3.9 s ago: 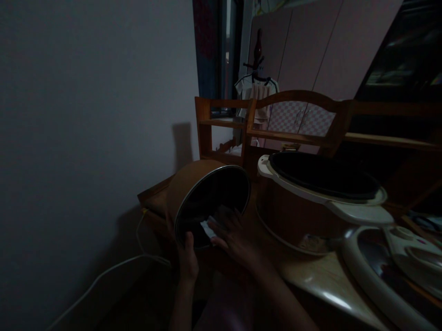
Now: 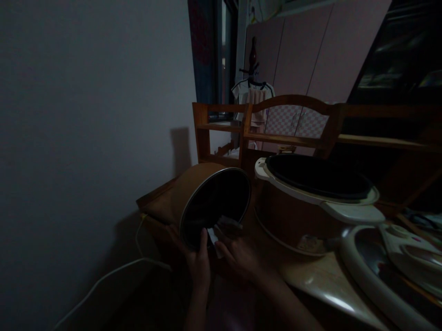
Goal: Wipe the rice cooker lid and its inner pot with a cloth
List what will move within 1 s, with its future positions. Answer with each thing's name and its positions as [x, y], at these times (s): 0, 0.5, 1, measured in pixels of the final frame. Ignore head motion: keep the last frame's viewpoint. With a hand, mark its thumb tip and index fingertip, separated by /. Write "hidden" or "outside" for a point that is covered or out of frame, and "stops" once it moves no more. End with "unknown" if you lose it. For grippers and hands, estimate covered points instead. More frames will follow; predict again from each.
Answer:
copper-colored inner pot: [210, 206] [212, 205] [202, 214]
white wiping cloth: [220, 234] [220, 233] [200, 250]
left hand: [206, 230]/[183, 223] [206, 234]/[198, 225] unknown
right hand: [219, 244]/[214, 232] [218, 247]/[214, 229] [193, 282]/[193, 247]

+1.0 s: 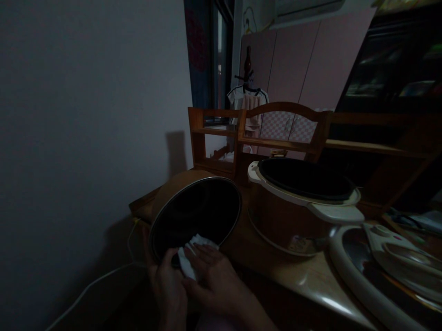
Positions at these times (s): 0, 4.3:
white wiping cloth: [193, 253] [188, 245]
right hand: [185, 285]/[186, 250] [185, 262]/[181, 239]

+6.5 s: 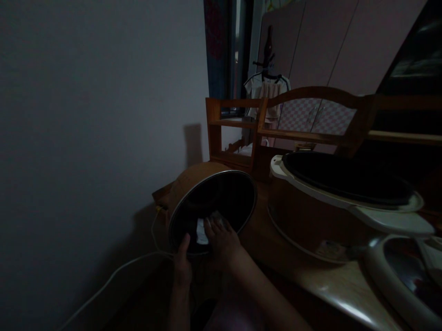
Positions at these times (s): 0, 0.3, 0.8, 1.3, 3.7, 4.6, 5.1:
copper-colored inner pot: [211, 209] [212, 209] [213, 209] [213, 208] hidden [221, 203] [223, 201]
white wiping cloth: [207, 229] [209, 231] [217, 239] [248, 240] [225, 224] [246, 235] [269, 236]
left hand: [185, 246]/[189, 236] [185, 245]/[188, 236] [188, 241]/[187, 229] [188, 235]/[186, 222] unknown
right hand: [205, 259]/[205, 220] [210, 252]/[208, 223] [222, 251]/[214, 228] [256, 255]/[244, 228] [230, 243]/[227, 216] [244, 248]/[236, 229] [266, 241]/[262, 222]

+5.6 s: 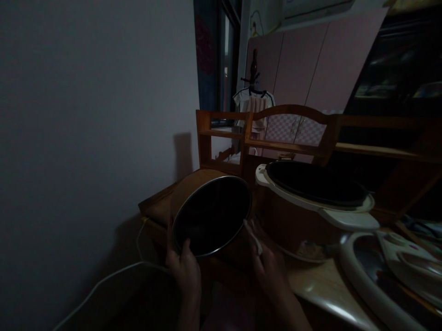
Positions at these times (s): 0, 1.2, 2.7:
white wiping cloth: [254, 237] [225, 234] [241, 196]
left hand: [190, 235]/[176, 222] [203, 236]/[186, 224] [204, 235]/[187, 223]
right hand: [253, 242]/[246, 223] [218, 253]/[220, 226] [244, 207]/[237, 192]

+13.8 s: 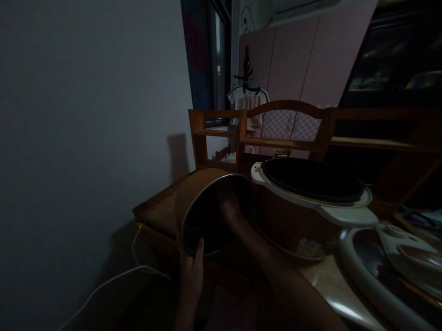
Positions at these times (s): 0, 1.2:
white wiping cloth: [222, 188] [211, 215]
right hand: [222, 197]/[214, 183] [199, 235]/[200, 230]

